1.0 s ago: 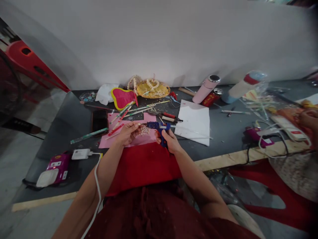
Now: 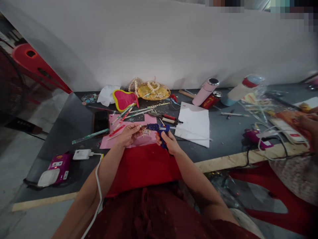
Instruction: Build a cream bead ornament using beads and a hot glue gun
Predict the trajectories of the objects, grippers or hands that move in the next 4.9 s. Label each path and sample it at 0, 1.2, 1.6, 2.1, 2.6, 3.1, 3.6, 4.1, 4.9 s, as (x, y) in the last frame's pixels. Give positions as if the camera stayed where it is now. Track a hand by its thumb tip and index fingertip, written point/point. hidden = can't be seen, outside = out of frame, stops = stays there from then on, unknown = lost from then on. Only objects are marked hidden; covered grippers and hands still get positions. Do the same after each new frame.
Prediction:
blue hot glue gun: (160, 129) (167, 126) (198, 120) (195, 121) stops
right hand: (162, 133)/(162, 133) (170, 129)/(166, 129) (195, 119)/(195, 124) (193, 121)/(196, 122) (168, 118)/(166, 116) (156, 125)/(156, 125) (148, 127)/(145, 127) (147, 128)/(144, 128) (146, 129)/(144, 130)

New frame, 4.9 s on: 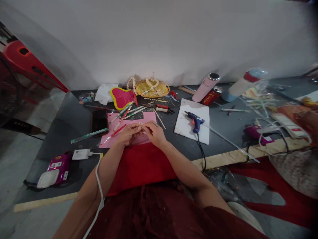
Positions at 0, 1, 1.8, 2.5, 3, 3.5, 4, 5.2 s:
blue hot glue gun: (196, 119) (196, 119) (200, 119) (200, 114) (163, 123) (160, 126) (158, 127) (185, 116)
right hand: (146, 128)/(143, 128) (145, 129)/(141, 127) (187, 120)/(186, 118) (201, 119)/(200, 123) (164, 128)/(162, 125) (162, 130)/(160, 126) (160, 132)/(159, 127) (185, 118)/(182, 120)

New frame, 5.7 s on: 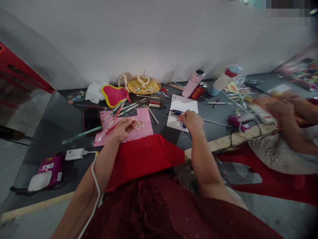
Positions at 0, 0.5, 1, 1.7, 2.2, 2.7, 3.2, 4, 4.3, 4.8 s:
blue hot glue gun: (180, 115) (181, 114) (181, 114) (181, 114) (181, 114) (181, 114) (181, 114) (179, 112) (182, 115) (179, 104)
left hand: (132, 119)/(134, 120) (132, 119)/(134, 121) (135, 121)/(137, 122) (135, 122)/(137, 121) (136, 122)/(138, 122) (136, 123)/(138, 123) (137, 124)/(138, 125) (136, 123)/(137, 123) (135, 122)/(136, 123) (132, 120)/(134, 121)
right hand: (182, 115)/(185, 116) (148, 134)/(148, 135) (139, 121)/(138, 122) (139, 123)/(138, 123) (139, 124)/(137, 124) (137, 128)/(136, 121) (138, 127)/(137, 123) (174, 112)/(174, 109) (183, 119)/(186, 120) (180, 110)/(177, 112)

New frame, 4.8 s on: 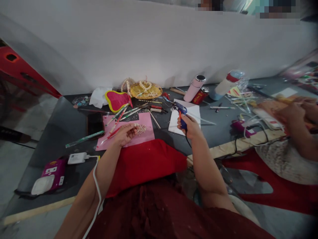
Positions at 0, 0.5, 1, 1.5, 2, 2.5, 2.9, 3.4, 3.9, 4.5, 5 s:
blue hot glue gun: (181, 110) (153, 123) (154, 124) (153, 124) (154, 125) (185, 120) (182, 120) (185, 120) stops
right hand: (181, 116)/(179, 117) (155, 130)/(154, 128) (155, 131)/(154, 128) (154, 131)/(154, 128) (155, 131)/(154, 129) (182, 122)/(183, 126) (176, 120)/(175, 118) (148, 127)/(147, 127) (143, 127)/(141, 127) (141, 129)/(140, 128) (141, 130)/(139, 129)

